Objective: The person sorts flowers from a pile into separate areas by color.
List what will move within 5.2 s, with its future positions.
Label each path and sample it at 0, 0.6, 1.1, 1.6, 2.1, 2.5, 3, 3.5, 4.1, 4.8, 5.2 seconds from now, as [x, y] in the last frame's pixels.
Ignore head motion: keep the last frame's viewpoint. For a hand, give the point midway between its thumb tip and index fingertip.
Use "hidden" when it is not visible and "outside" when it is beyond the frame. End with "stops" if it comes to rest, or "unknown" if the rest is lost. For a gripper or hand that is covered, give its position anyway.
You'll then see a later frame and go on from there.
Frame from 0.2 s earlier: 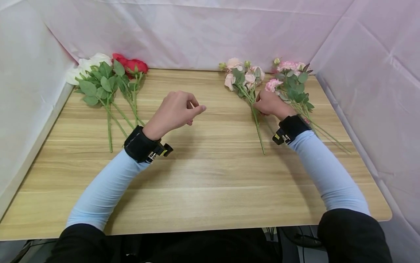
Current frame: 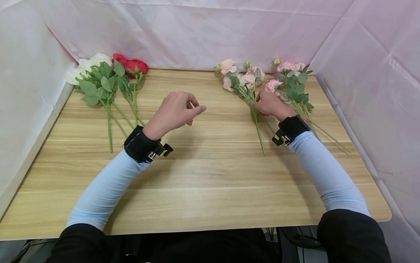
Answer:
red rose: [127, 93] [127, 93] [127, 93] [127, 93] [127, 93] [127, 93] [127, 93] [123, 83] [118, 79] [114, 61] [114, 53]
left hand: [202, 109] [203, 110] [201, 109] [200, 108] [198, 106] [160, 93] [133, 102] [129, 104] [117, 96] [112, 85] [114, 77]
right hand: [256, 104] [256, 105] [255, 97] [216, 103] [210, 105] stops

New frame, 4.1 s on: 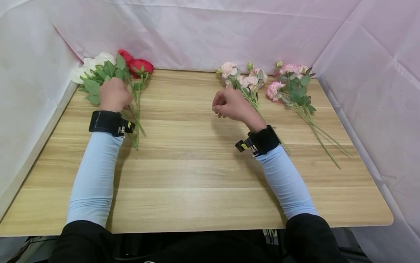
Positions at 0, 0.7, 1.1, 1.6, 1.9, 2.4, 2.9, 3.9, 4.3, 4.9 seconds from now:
red rose: [123, 79] [120, 62] [120, 54] [136, 60] [159, 68] [196, 85] [209, 89] [215, 89] [210, 96] [202, 101]
left hand: [121, 96] [117, 84] [119, 77] [136, 80] [156, 88] [189, 104] [202, 109] [202, 111] [191, 108] [192, 105]
right hand: [214, 108] [215, 107] [216, 106] [216, 105] [215, 104] [204, 98] [206, 96] [208, 96] [206, 103] [204, 105]

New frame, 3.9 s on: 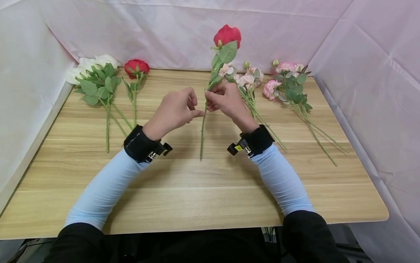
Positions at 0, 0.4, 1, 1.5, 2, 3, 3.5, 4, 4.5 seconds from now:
red rose: [210, 87] [206, 95] [198, 100] [199, 100] [195, 101] stops
left hand: [198, 110] [187, 107] [188, 104] [189, 104] [188, 104] [141, 96] [132, 101] stops
right hand: [204, 95] [203, 102] [201, 104] [204, 107] [205, 98] [213, 97] stops

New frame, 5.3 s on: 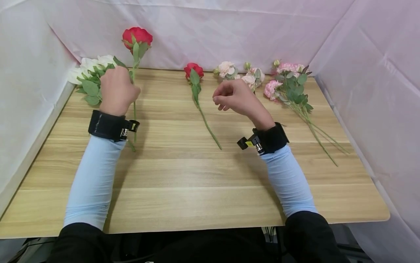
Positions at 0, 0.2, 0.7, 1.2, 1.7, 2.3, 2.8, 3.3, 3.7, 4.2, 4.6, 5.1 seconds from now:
red rose: [134, 72] [138, 72] [173, 79] [206, 83] [208, 83] [205, 85] [199, 86] [199, 89] [199, 92] stops
left hand: [125, 88] [126, 88] [162, 97] [199, 102] [201, 101] [196, 96] [194, 94] [197, 96] [197, 96] [196, 98] [198, 100] [184, 98]
right hand: [214, 99] [214, 99] [210, 100] [202, 102] [201, 100] [200, 98] [195, 97] [196, 101] [197, 102] [202, 97] [212, 99] [215, 99]

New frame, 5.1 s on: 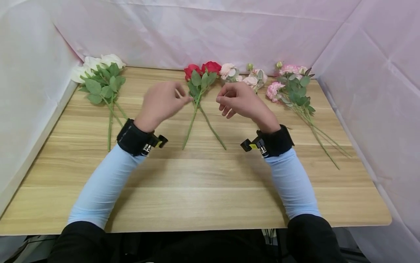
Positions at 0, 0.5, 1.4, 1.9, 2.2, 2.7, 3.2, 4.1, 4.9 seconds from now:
white rose: [99, 94] [99, 94] [87, 79] [87, 75] [89, 67] [130, 68] [185, 79] [213, 82] [187, 85]
left hand: [186, 99] [108, 91] [106, 96] [106, 96] [102, 90] [125, 67] [183, 82] [206, 93] [160, 72]
right hand: [217, 100] [219, 99] [218, 100] [217, 102] [216, 102] [215, 103] [206, 106] [207, 97] [184, 99]

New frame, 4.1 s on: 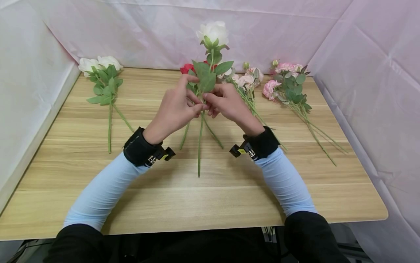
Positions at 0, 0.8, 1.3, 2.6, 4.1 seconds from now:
white rose: [207, 82] [183, 85] [159, 90] [166, 98] [166, 98]
left hand: [202, 93] [155, 72] [149, 69] [138, 71] [155, 83]
right hand: [202, 96] [179, 99] [156, 94] [171, 95] [213, 96]

